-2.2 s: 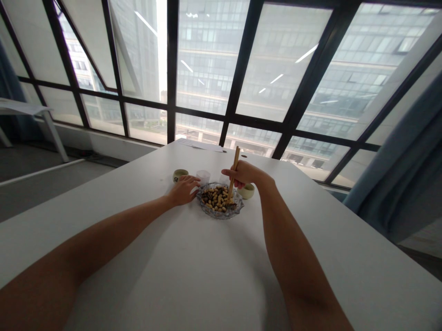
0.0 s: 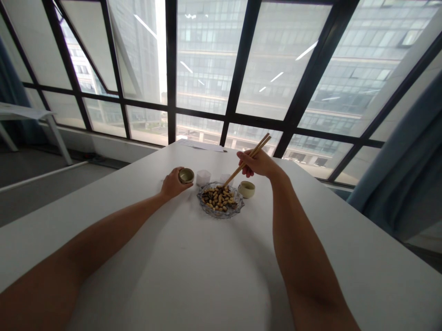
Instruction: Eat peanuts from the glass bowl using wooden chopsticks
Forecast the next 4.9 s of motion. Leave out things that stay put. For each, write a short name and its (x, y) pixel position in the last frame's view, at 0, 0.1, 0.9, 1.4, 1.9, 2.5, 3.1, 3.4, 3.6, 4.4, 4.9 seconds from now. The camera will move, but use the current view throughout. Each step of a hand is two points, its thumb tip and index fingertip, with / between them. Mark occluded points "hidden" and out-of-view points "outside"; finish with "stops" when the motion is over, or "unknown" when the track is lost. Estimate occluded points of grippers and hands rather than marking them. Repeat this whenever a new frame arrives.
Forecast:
wooden chopsticks: (247, 160) (247, 163) (248, 172) (252, 159) (258, 158) (258, 157) (256, 160) (267, 157) (269, 162) (273, 165) (254, 168)
translucent plastic cup: (226, 179) (226, 179) (226, 179) (226, 179) (228, 179) (234, 175) (234, 176) (226, 179) stops
left hand: (191, 183)/(184, 168) (190, 181)/(180, 169) (210, 179)/(205, 166) (204, 177)/(210, 162) (226, 180)/(221, 167) (232, 183)/(238, 164) (233, 183)/(237, 165) (229, 181)/(225, 167) (240, 186)/(237, 171) (247, 198)/(247, 184) (206, 177)/(207, 170)
right hand: (233, 154)/(240, 167) (232, 157)/(241, 170) (238, 166)/(247, 175) (241, 151)/(246, 163) (249, 152)/(252, 163) (247, 150)/(251, 162) (245, 153)/(251, 164) (256, 150)/(261, 162) (260, 154)/(265, 164) (263, 157)/(270, 170) (242, 162)/(249, 173)

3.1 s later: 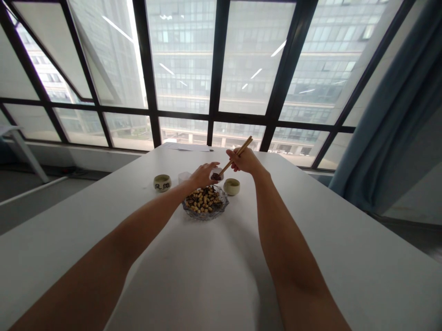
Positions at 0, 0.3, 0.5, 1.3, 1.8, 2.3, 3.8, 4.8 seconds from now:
wooden chopsticks: (235, 156) (246, 153) (248, 157) (253, 160) (234, 165) (225, 168) (225, 169) (223, 163)
translucent plastic cup: (216, 175) (210, 178) stops
left hand: (218, 182)/(220, 164) (215, 181)/(209, 166) (225, 184)/(221, 169) (234, 195)/(233, 182) (190, 179)/(191, 172) (173, 184)/(163, 172) (172, 185)/(161, 174) (175, 193)/(171, 177)
right hand: (224, 150)/(231, 161) (235, 147)/(241, 158) (240, 151)/(245, 160) (243, 152)/(250, 165) (222, 160)/(230, 170) (212, 166)/(222, 175) (213, 168)/(222, 175) (210, 161)/(218, 169)

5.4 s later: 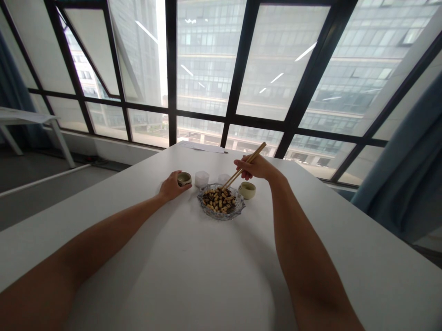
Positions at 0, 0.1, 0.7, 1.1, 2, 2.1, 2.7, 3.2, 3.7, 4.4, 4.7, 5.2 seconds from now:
wooden chopsticks: (244, 166) (244, 166) (246, 165) (249, 159) (240, 169) (239, 172) (243, 170) (246, 167) stops
translucent plastic cup: (202, 178) (202, 178) (203, 177) (208, 171) (205, 177) stops
left hand: (190, 184)/(182, 172) (189, 183)/(180, 172) (205, 181)/(200, 167) (206, 178)/(210, 161) (207, 180)/(202, 167) (205, 180)/(201, 168) (189, 182)/(182, 172) stops
right hand: (231, 163)/(239, 171) (231, 163)/(239, 171) (234, 161)/(241, 170) (238, 151)/(241, 162) (229, 165)/(237, 173) (226, 172)/(236, 178) (230, 171)/(240, 177) (234, 166)/(241, 173) (236, 169)/(242, 176) (234, 164)/(241, 172) (234, 161)/(240, 170) (235, 166)/(243, 173)

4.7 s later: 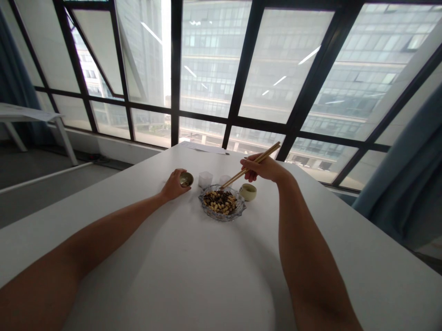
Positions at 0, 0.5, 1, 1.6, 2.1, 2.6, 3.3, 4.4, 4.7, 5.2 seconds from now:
wooden chopsticks: (250, 166) (251, 169) (249, 172) (254, 166) (265, 161) (267, 161) (259, 161) (241, 181) (238, 176) (238, 174)
translucent plastic cup: (226, 180) (226, 180) (226, 180) (226, 180) (226, 180) (233, 173) (230, 179) stops
left hand: (189, 186)/(186, 172) (191, 184)/(184, 172) (190, 181)/(180, 170) (207, 182)/(207, 168) (215, 182)/(208, 169) (229, 180)/(238, 163) (231, 184)/(232, 168) (191, 181)/(185, 169) (191, 182)/(182, 171) (191, 181)/(182, 171)
right hand: (237, 162)/(243, 171) (238, 167)/(245, 174) (237, 172)/(245, 178) (242, 163)/(249, 172) (252, 156)/(257, 165) (254, 155)/(259, 165) (250, 151)/(253, 167) (228, 179)/(239, 185) (225, 173)/(235, 181) (223, 178)/(235, 181)

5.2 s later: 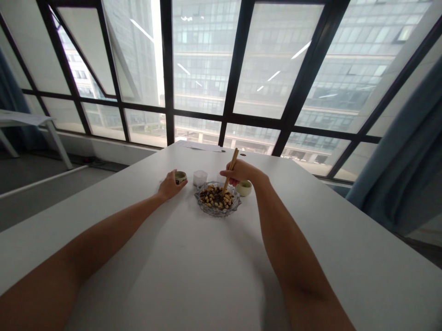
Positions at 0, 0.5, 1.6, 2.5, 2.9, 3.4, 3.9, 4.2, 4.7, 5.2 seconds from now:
wooden chopsticks: (230, 171) (229, 172) (233, 166) (234, 171) (236, 169) stops
right hand: (216, 176)/(227, 178) (218, 174)/(227, 178) (222, 166)/(229, 172) (225, 172)/(232, 177) (227, 169)/(234, 175) (223, 173)/(233, 178) (226, 166)/(234, 172) stops

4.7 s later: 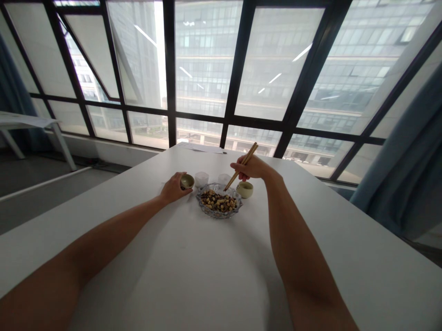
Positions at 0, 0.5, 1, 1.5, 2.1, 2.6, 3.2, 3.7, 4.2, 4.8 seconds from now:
wooden chopsticks: (241, 167) (240, 170) (240, 169) (240, 168) (237, 168) (236, 167) (238, 165) (217, 160) (218, 161) (236, 160)
green ceramic cup: (186, 182) (187, 182) (188, 182) (186, 182) (186, 182) (187, 182) (187, 181) (190, 181) (190, 181) (176, 176)
left hand: (192, 189)/(187, 173) (191, 189)/(188, 174) (192, 190)/(190, 175) (191, 189)/(188, 174) (192, 188)/(186, 174) (194, 188)/(188, 175) (194, 188)/(188, 174) (197, 188)/(191, 173) (197, 189)/(192, 173) (185, 178)/(174, 168)
right hand: (229, 167)/(238, 173) (230, 168)/(238, 174) (230, 168)/(238, 174) (229, 168)/(238, 174) (227, 167)/(235, 173) (225, 167)/(234, 172) (227, 165)/(236, 171) (201, 156)/(212, 165) (205, 158)/(215, 166) (224, 157)/(233, 166)

